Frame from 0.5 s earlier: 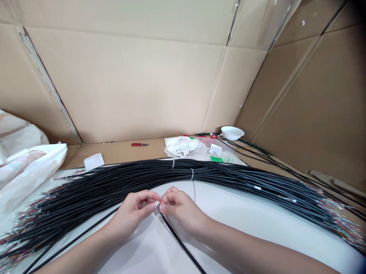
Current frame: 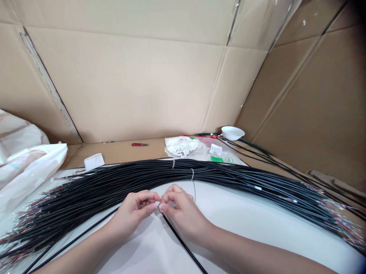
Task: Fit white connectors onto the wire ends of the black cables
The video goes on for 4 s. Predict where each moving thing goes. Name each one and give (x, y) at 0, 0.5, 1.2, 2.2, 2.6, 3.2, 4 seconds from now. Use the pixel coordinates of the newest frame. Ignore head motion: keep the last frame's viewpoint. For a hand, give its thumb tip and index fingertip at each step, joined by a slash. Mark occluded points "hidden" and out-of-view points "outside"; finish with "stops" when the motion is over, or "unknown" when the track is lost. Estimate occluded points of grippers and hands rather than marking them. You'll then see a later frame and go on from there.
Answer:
single black cable: (184, 245) (186, 244) (192, 252) (204, 266) (205, 267) (204, 265) (201, 262)
right hand: (163, 205)/(162, 212) (163, 200)/(163, 206) (164, 199)/(163, 203) (165, 202)/(163, 205) (166, 204)/(163, 207) (166, 203)/(163, 206) (165, 201)/(163, 204)

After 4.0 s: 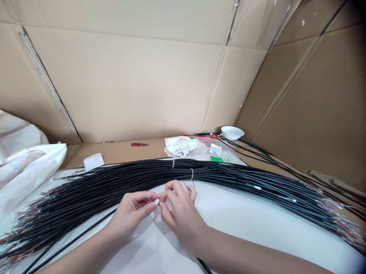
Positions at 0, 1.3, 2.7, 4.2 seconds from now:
single black cable: (200, 261) (205, 266) (208, 270) (186, 241)
left hand: (160, 203)/(164, 200) (159, 204)/(162, 200) (160, 205)/(163, 201) (157, 200)/(158, 195)
right hand: (165, 201)/(163, 203) (165, 202)/(163, 205) (165, 203)/(162, 205) (169, 190)/(165, 198)

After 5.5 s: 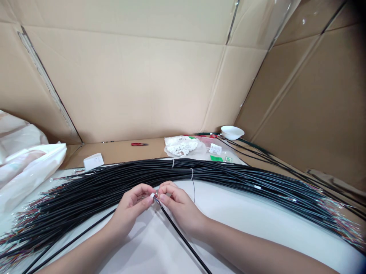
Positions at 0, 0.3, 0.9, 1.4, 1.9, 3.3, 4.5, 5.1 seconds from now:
small white connector: (152, 196) (154, 198) (156, 201) (156, 199) (155, 199) (158, 203) (158, 203) (159, 206)
single black cable: (185, 241) (182, 244) (184, 244) (200, 262) (196, 256) (193, 256) (200, 263) (203, 265)
left hand: (154, 196)/(156, 195) (154, 196)/(153, 202) (157, 199)/(157, 204) (157, 198)/(156, 206) (159, 200)/(161, 199) (160, 205)/(163, 201) (160, 206)/(162, 201) (160, 209)/(163, 204)
right hand: (159, 195)/(161, 204) (157, 202)/(158, 210) (157, 202)/(161, 209) (162, 201)/(160, 204) (164, 198)/(161, 202) (171, 205)/(166, 208) (170, 204)/(165, 206) (173, 206)/(166, 208)

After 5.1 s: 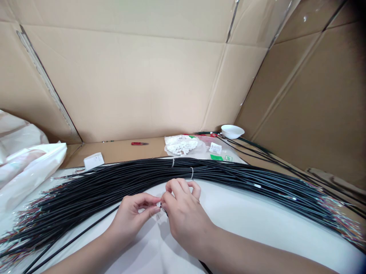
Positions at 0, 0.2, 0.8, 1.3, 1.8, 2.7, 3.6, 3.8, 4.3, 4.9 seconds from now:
small white connector: (159, 205) (159, 206) (156, 199) (157, 201) (157, 202) (156, 199) stops
single black cable: (202, 263) (200, 263) (196, 252) (196, 251) (197, 252) (189, 241) (188, 240) (189, 240) (189, 241) (192, 248)
left hand: (160, 208)/(163, 202) (160, 209)/(164, 205) (157, 203)/(158, 198) (159, 204)/(161, 199) (160, 205)/(161, 201) (158, 201)/(158, 197) stops
right hand: (173, 205)/(166, 207) (171, 205)/(166, 210) (166, 199)/(165, 200) (164, 198)/(164, 201) (165, 197)/(164, 202) (162, 193)/(162, 203) (163, 193)/(162, 201) (161, 195)/(162, 205) (161, 194)/(161, 201) (165, 196)/(167, 205)

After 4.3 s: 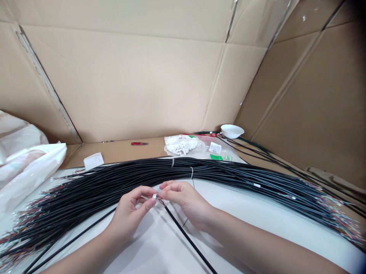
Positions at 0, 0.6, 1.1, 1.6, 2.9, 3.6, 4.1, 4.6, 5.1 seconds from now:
single black cable: (189, 240) (192, 247) (190, 245) (194, 250) (190, 249) (195, 252) (200, 257) (196, 252) (203, 262)
left hand: (156, 198)/(157, 195) (156, 199)/(157, 196) (156, 201)/(160, 202) (157, 200)/(159, 204) (157, 198)/(160, 200) (158, 202)/(162, 196) stops
right hand: (161, 194)/(161, 201) (165, 195)/(167, 205) (164, 197)/(164, 204) (164, 199)/(164, 205) (165, 199)/(163, 205) (165, 199)/(164, 205) (166, 200)/(165, 208) (165, 200)/(164, 204) (164, 200)/(163, 204)

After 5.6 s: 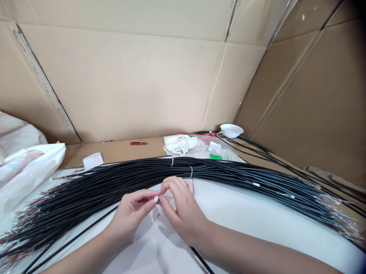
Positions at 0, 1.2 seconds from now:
small white connector: (156, 198) (151, 190)
single black cable: (193, 250) (183, 242)
left hand: (158, 200)/(161, 196) (153, 189)/(153, 194)
right hand: (165, 197)/(162, 197) (154, 199)/(156, 209)

